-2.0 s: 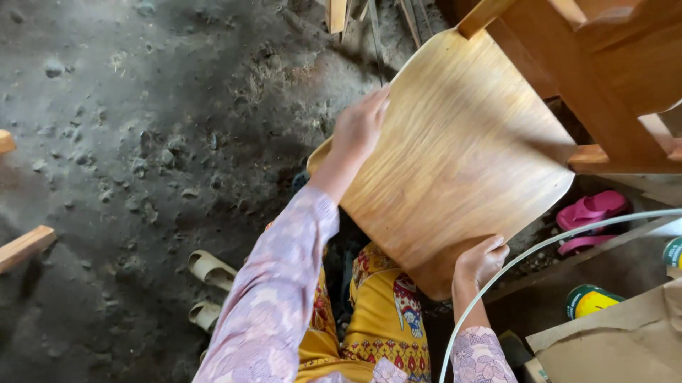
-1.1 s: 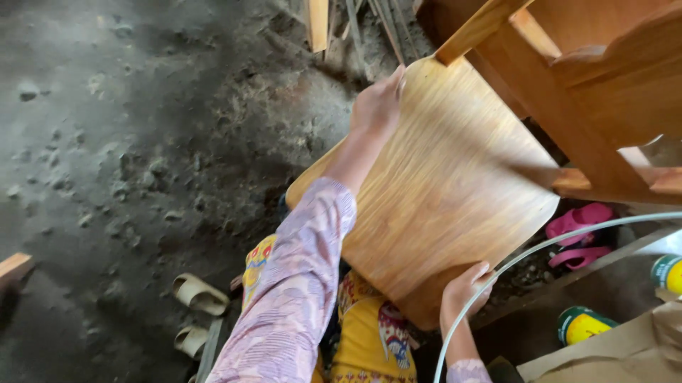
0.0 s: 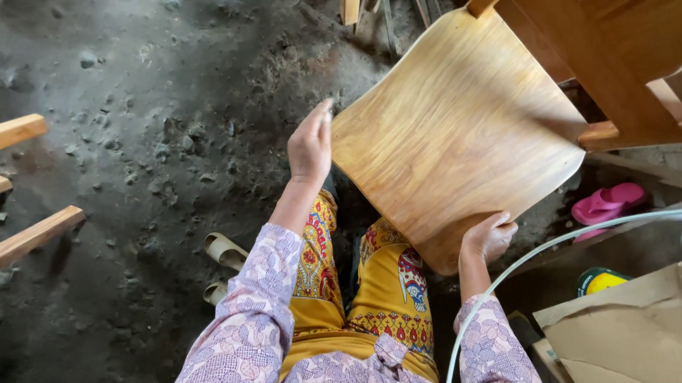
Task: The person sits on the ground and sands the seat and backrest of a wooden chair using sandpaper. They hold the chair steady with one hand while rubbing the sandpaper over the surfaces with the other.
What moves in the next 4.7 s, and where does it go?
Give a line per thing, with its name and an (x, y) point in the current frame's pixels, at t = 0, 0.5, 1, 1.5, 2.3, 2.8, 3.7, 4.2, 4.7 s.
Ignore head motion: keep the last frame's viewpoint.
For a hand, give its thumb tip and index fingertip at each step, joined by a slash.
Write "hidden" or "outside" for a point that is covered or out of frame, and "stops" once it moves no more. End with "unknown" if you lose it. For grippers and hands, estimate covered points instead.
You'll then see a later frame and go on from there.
small gray sandpaper piece: (329, 106) (341, 118) (354, 123) (384, 97) (440, 37) (343, 127) (424, 58) (365, 116) (450, 31)
left hand: (330, 116)/(333, 103) (347, 119)/(343, 120) (355, 107)/(346, 118) (386, 85)/(377, 102) (443, 20)/(426, 44) (345, 110)/(342, 120) (424, 41)/(420, 53) (369, 97)/(362, 107) (453, 15)/(440, 37)

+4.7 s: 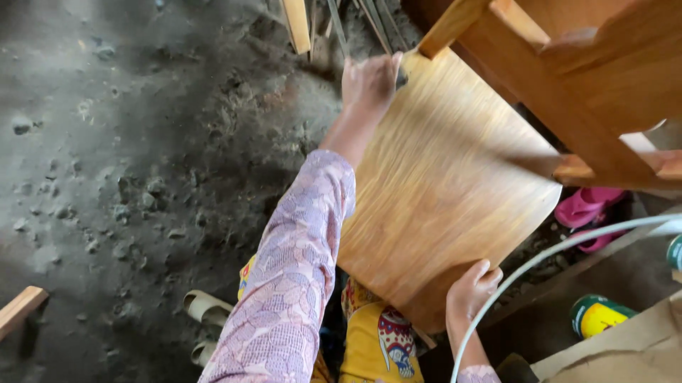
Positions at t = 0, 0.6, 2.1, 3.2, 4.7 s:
small gray sandpaper piece: (399, 77) (282, 227) (401, 211) (388, 274) (407, 139)
left hand: (399, 62)/(390, 81) (281, 216)/(271, 223) (418, 243)/(423, 221) (403, 308)/(411, 280) (426, 169)/(425, 139)

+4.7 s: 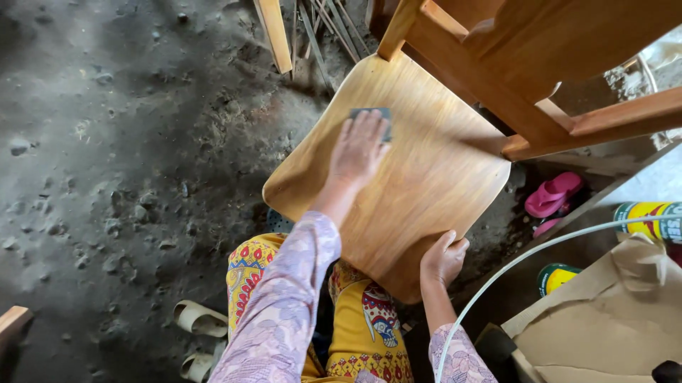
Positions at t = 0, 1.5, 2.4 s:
small gray sandpaper piece: (371, 122) (313, 131) (314, 134)
left hand: (389, 147)/(386, 122) (319, 134)/(308, 141) (316, 143)/(309, 136)
right hand: (454, 233)/(455, 240) (593, 170)/(580, 170) (596, 173)/(619, 170)

